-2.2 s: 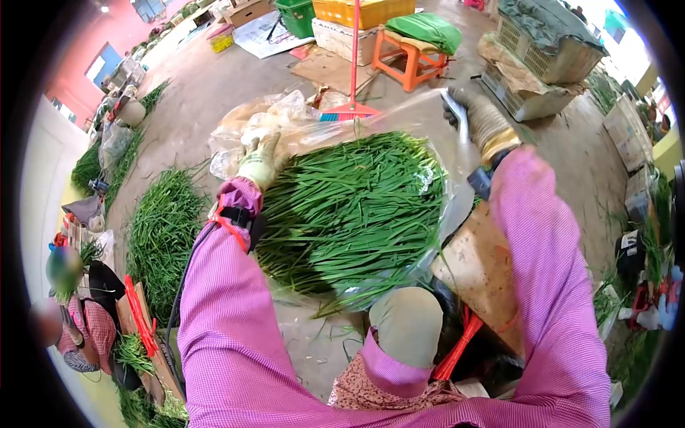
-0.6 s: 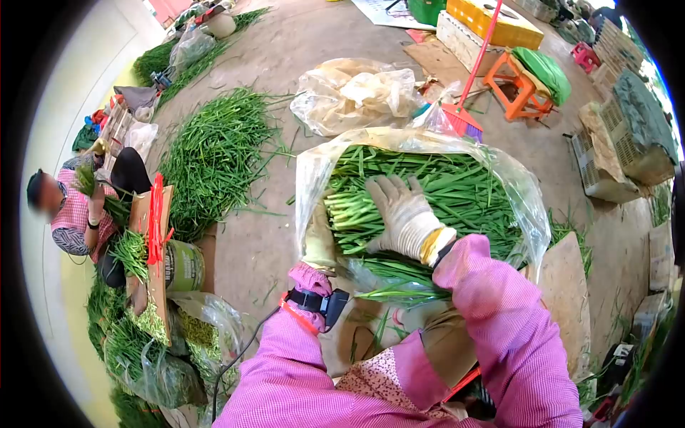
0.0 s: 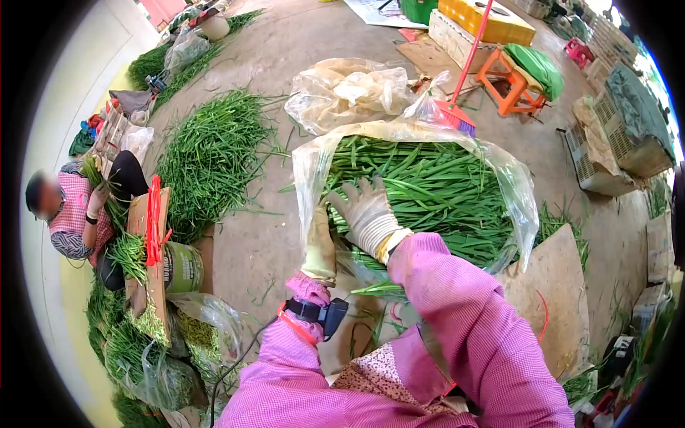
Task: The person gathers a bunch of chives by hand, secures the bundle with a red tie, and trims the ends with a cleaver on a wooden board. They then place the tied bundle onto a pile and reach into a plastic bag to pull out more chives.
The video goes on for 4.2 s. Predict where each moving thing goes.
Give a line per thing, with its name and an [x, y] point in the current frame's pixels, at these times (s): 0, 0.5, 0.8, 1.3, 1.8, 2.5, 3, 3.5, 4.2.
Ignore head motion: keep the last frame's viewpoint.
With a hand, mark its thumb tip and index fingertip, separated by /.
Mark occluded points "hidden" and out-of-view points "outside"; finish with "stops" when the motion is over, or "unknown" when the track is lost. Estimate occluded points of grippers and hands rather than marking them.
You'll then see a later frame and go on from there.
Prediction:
large bunch of chives: [401, 209] [390, 214] [391, 214] [403, 217] [409, 219] [431, 207] [469, 184] hidden outside
left hand: [318, 204]/[330, 190] [320, 215]/[331, 202] [323, 208]/[333, 193] [330, 205]/[341, 190] [333, 188]/[341, 173] [442, 217]/[411, 172] [411, 232]/[397, 186] [494, 333]/[489, 274] outside
right hand: [352, 228]/[335, 188] [357, 217]/[359, 183] [375, 193]/[399, 135] [363, 235]/[343, 184] [396, 199]/[395, 182] [408, 190]/[414, 155] [477, 129]/[486, 118] unknown

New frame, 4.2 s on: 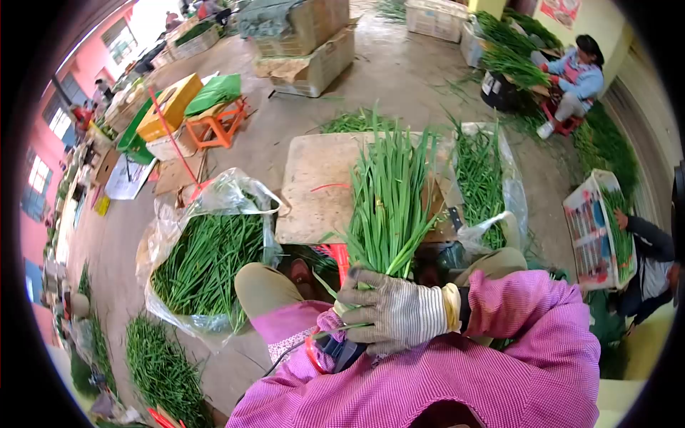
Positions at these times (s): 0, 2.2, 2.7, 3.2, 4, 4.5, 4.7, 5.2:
large bunch of chives: [387, 219] [437, 198] [431, 191] [410, 226] [413, 241] [399, 237] [397, 235] [402, 223]
left hand: [359, 267]/[397, 260] [418, 191]/[447, 203] [431, 234]/[433, 242] [397, 285]/[399, 278] [389, 290]/[397, 280] [378, 291]/[388, 280] [375, 290]/[386, 276] [390, 282]/[392, 279]
right hand: [375, 349]/[352, 332] [445, 196]/[443, 181] [466, 263]/[464, 243] [483, 206]/[478, 212] [487, 165]/[489, 153] [537, 148]/[535, 149] [512, 168]/[500, 158] [516, 182]/[488, 175]

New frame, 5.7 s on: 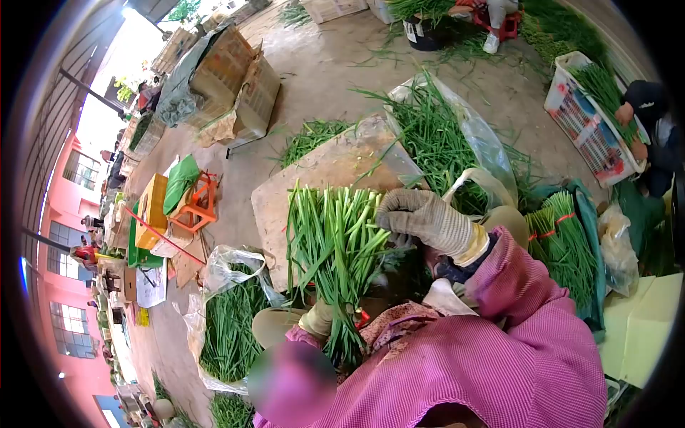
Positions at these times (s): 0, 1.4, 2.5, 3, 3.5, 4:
large bunch of chives: [336, 248] [351, 247] [353, 240] [355, 234] [341, 238] [332, 235]
left hand: [350, 302]/[354, 296] [357, 311]/[362, 294] [355, 300]/[358, 283] [356, 295]/[359, 280] [347, 301]/[347, 301] [352, 285]/[351, 277]
right hand: [385, 212]/[383, 214] [363, 202]/[366, 190] [430, 121]/[433, 122] [405, 186]/[403, 184] [400, 148]/[401, 157] [382, 193]/[379, 197]

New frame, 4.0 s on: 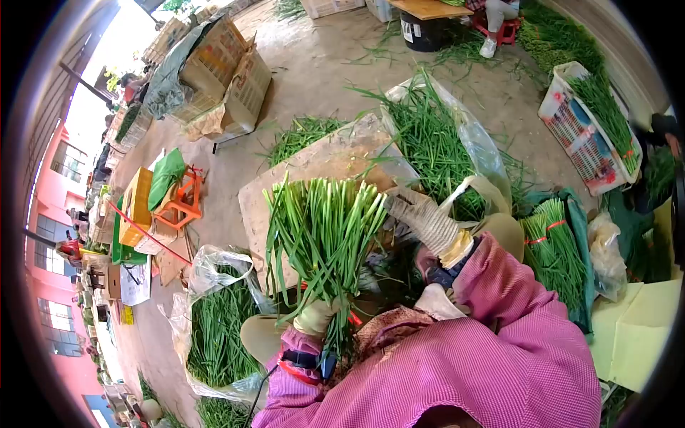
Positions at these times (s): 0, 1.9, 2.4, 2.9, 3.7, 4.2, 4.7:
large bunch of chives: [327, 241] [339, 257] [341, 210] [357, 208] [343, 186] stops
small bunch of chives: hidden hidden hidden hidden [404, 208] [377, 233] [332, 233]
left hand: [347, 293]/[346, 283] [324, 292]/[329, 280] [339, 243]/[329, 225] [346, 254]/[338, 224] [396, 215]/[392, 185] [383, 254]/[397, 254] [334, 253]/[331, 247]
right hand: [386, 201]/[382, 204] [388, 257]/[373, 227] [394, 216]/[391, 186] [408, 198]/[404, 200] [399, 148]/[384, 144] [426, 120]/[431, 110] [387, 167]/[395, 165]

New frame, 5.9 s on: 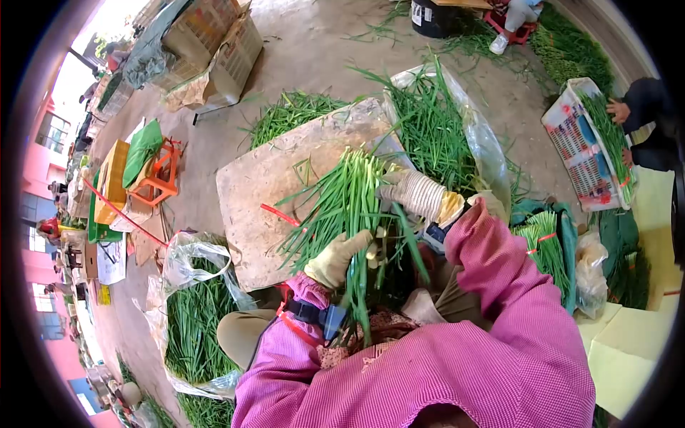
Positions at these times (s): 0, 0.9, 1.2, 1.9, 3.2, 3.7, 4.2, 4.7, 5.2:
small bunch of chives: [359, 230] [340, 239] [329, 232] [311, 207] [336, 239] [326, 243] [320, 238] [318, 253] [337, 254]
left hand: [365, 229]/[381, 234] [345, 254]/[357, 251] [348, 259]/[352, 251] [334, 224]/[339, 213] [329, 251]/[350, 268] [342, 265]/[348, 268] [342, 260]/[341, 255] [328, 266]/[342, 270] [347, 270]/[362, 274]
right hand: [377, 186]/[382, 189] [386, 183]/[390, 188] [415, 173]/[414, 178] [390, 176]/[385, 178] [362, 206]/[351, 201] [442, 128]/[436, 133] [368, 210]/[377, 220] [399, 164]/[410, 150] [348, 217]/[336, 214]

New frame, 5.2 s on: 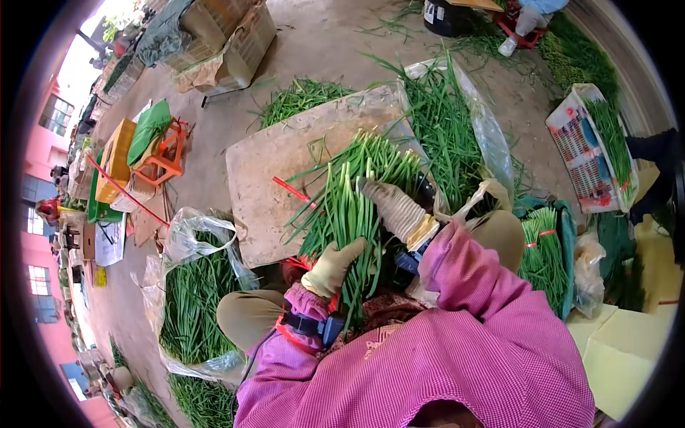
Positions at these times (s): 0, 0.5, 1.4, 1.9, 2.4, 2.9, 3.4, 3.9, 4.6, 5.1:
small bunch of chives: [351, 223] [365, 234] [366, 258] [318, 242] [327, 209] [314, 214] [335, 200] [359, 215] [325, 221] [327, 224]
left hand: [361, 237]/[375, 243] [376, 256]/[375, 254] [379, 270]/[386, 249] [337, 252]/[346, 238] [339, 210]/[346, 210] [326, 211]/[335, 209] [343, 185]/[362, 179] [361, 208]/[378, 210] [339, 225]/[346, 219] [337, 217]/[342, 218]
right hand: [364, 187]/[352, 185] [355, 195]/[348, 192] [433, 129]/[424, 141] [427, 134]/[428, 136] [394, 150]/[396, 143] [401, 147]/[403, 145] [368, 126]/[369, 133] [413, 108]/[407, 109] [405, 133]/[420, 139] [394, 152]/[398, 152]

